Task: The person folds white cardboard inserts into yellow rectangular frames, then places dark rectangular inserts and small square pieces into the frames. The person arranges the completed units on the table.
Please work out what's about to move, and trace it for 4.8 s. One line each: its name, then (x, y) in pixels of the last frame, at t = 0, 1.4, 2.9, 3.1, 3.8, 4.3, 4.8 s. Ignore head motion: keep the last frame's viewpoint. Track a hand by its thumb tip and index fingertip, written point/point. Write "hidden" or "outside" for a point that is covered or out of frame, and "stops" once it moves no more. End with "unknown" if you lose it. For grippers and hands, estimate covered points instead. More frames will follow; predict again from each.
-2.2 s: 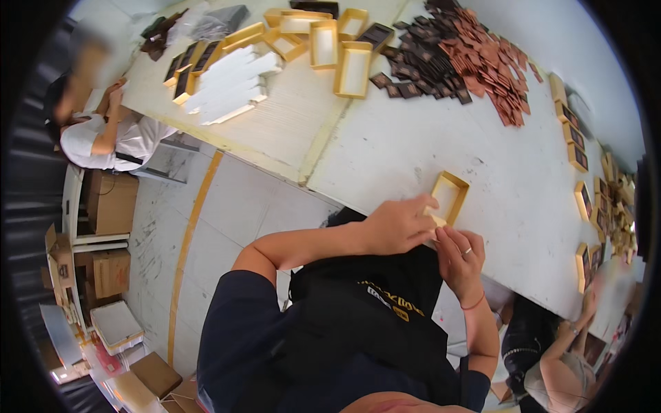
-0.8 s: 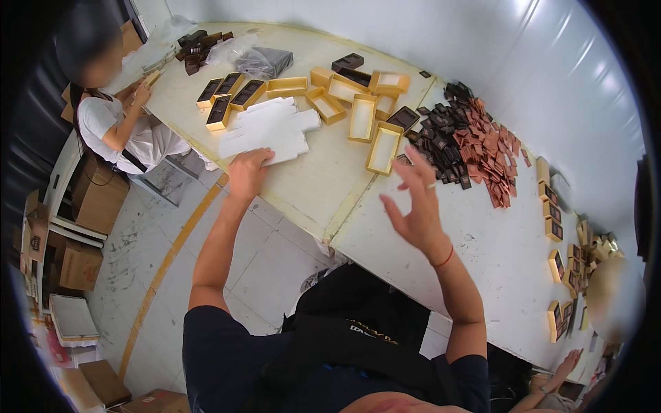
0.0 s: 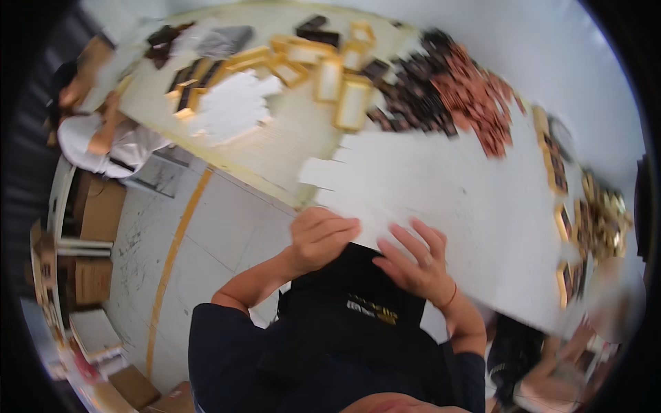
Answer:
white and yellow folding box: (377, 186) (418, 212) (441, 225) (428, 208) (429, 205) (431, 204) (421, 218)
left hand: (346, 224)/(351, 223) (398, 245)/(406, 230) (400, 221)/(420, 221) (405, 220)/(411, 220) (416, 226)/(415, 217) (428, 221)/(424, 213) (376, 199)/(400, 203)
right hand: (388, 254)/(384, 243) (426, 256)/(434, 235) (451, 218)/(453, 223) (484, 219)/(483, 206) (423, 241)/(428, 229) (436, 224)/(434, 215) (424, 233)/(432, 228)

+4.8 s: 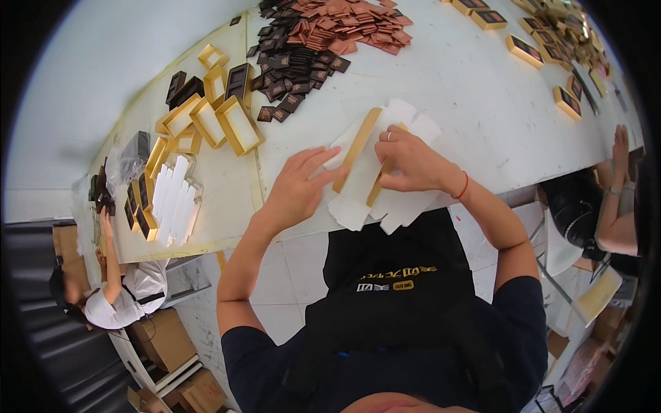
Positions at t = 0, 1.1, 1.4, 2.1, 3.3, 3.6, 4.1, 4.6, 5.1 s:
white and yellow folding box: (372, 165) (375, 159) (374, 156) (370, 152) (364, 190) (363, 174) (372, 168) (367, 166) (376, 163)
left hand: (320, 183)/(340, 170) (352, 230)/(367, 202) (364, 233)/(375, 202) (372, 186)/(365, 178) (376, 213)/(382, 206) (356, 203)/(367, 200) (377, 205)/(362, 196) (365, 231)/(368, 213) (362, 208)/(363, 197)
right hand: (387, 175)/(392, 164) (385, 195)/(397, 191) (388, 195)/(397, 192) (382, 197)/(383, 184) (413, 203)/(398, 196) (411, 186)/(389, 177) (399, 200)/(401, 189) (395, 195)/(400, 189) (393, 208)/(397, 202)

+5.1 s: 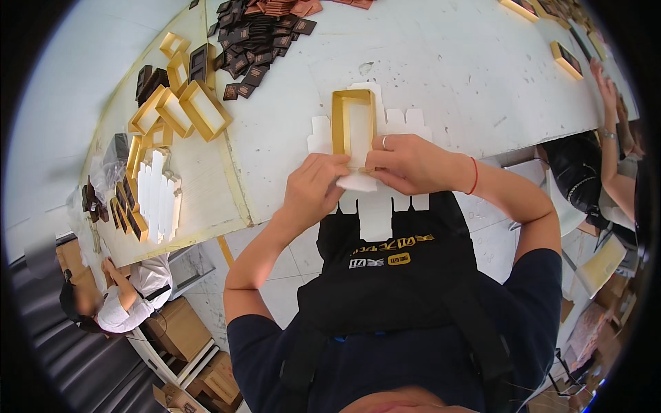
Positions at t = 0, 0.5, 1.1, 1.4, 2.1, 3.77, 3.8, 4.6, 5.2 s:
white and yellow folding box: (354, 129) (358, 124) (361, 120) (380, 127) (377, 148) hidden hidden (145, 65) (145, 65)
white and yellow folding box: (372, 165) (372, 165) (372, 165) (372, 165) (372, 165) (373, 145) (374, 145) (362, 139) (347, 139)
left hand: (345, 179)/(344, 168) (352, 153)/(340, 145) (359, 166)/(355, 162) (375, 179)/(355, 129) (375, 184)/(337, 148) (372, 191)/(371, 176) (373, 194)/(372, 181) (360, 195)/(373, 172) (333, 168)/(326, 159)
right hand: (378, 176)/(381, 170) (375, 171)/(368, 151) (380, 162)/(374, 160) (374, 178)/(367, 163) (371, 151)/(366, 99) (406, 174)/(400, 160) (407, 177)/(401, 163) (401, 114)/(386, 102) (385, 163)/(379, 150)

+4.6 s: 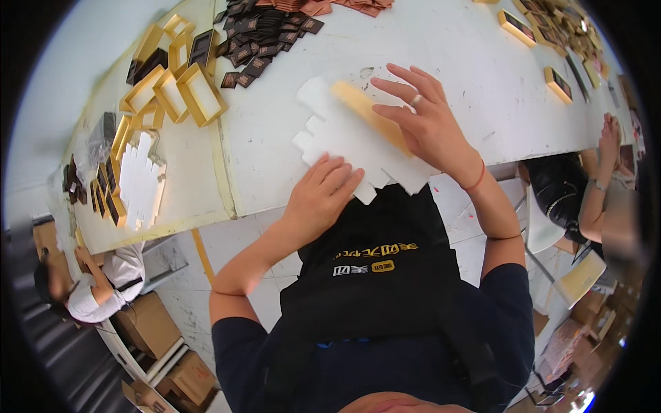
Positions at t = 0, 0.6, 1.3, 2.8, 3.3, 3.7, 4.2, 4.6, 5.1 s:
white and yellow folding box: (356, 139) (341, 138) (354, 140) (339, 140) (338, 137) (336, 133) (336, 137) (337, 140) (337, 147)
left hand: (347, 195)/(363, 173) (324, 165)/(318, 156) (340, 152)/(340, 151) (329, 191)/(325, 190) (343, 181)/(335, 166) (339, 168)/(333, 155) (346, 190)/(345, 179) (345, 190)/(346, 178) (343, 199)/(345, 184)
right hand: (397, 118)/(385, 105) (376, 165)/(371, 152) (364, 165)/(355, 155) (363, 208)/(363, 196) (351, 185)/(351, 167) (358, 181)/(359, 175) (351, 196)/(336, 169) (361, 200)/(363, 173) (365, 198)/(362, 181)

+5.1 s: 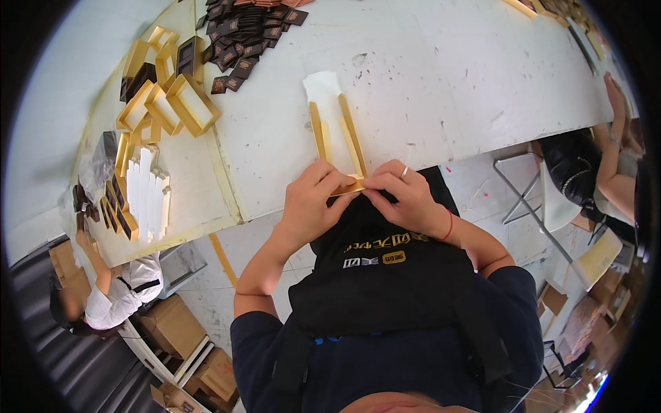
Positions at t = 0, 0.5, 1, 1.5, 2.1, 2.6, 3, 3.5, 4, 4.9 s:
white and yellow folding box: (337, 141) (336, 145) (349, 155) (344, 129) (358, 129) (360, 132) (358, 131) (368, 129) (342, 118) (300, 123)
left hand: (348, 194)/(349, 179) (343, 195)/(340, 184) (319, 198)/(325, 198) (358, 167)/(357, 152) (363, 168)/(356, 167) (368, 178)/(360, 169) (369, 159)/(362, 146) (335, 155)/(336, 153) (254, 113)/(247, 96) (235, 121)/(218, 131)
right hand: (371, 191)/(365, 176) (360, 197)/(357, 180) (395, 156)/(371, 139) (399, 171)/(377, 162) (391, 166)/(384, 153) (394, 169)/(371, 153) (380, 169)/(376, 162) (391, 139)/(383, 135) (359, 138)/(359, 135) (325, 153)/(310, 96)

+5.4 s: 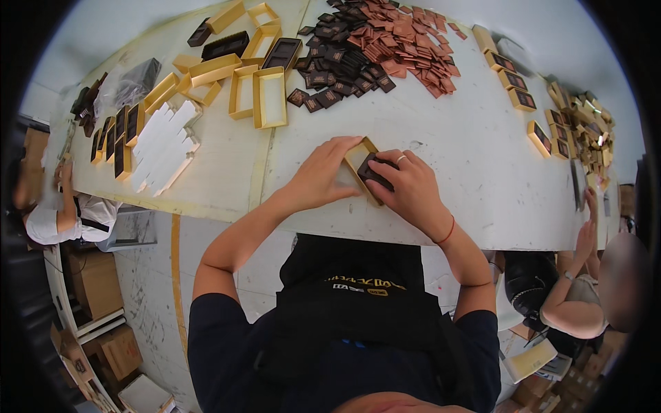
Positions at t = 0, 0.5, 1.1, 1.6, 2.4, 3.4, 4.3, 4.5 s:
white and yellow folding box: (372, 170) (370, 174) (436, 156) (483, 161) stops
dark brown plastic tray: (379, 171) (370, 172) (437, 154) (487, 161) stops
stack of dark plastic trays: (225, 46) (225, 46) (225, 46) (239, 40) (350, 63) (426, 153) stops
yellow cardboard box: (215, 69) (215, 69) (215, 69) (222, 64) (319, 96) (365, 192) (365, 198) (367, 202)
dark brown plastic tray: hidden hidden hidden hidden hidden (425, 151) (404, 211) (398, 208)
left hand: (359, 197)/(361, 137) (362, 192)/(360, 154) (232, 59)/(220, 53) (237, 53)/(237, 46) (325, 86)/(326, 77) (351, 212)/(343, 166) (352, 218)/(348, 163) (356, 223)/(356, 168)
right hand: (374, 185)/(375, 168) (366, 185)/(364, 172) (434, 169)/(431, 150) (410, 165)/(404, 150) (441, 156)/(453, 133) (435, 181)/(434, 175) (417, 188)/(425, 203) (407, 184)/(412, 192)

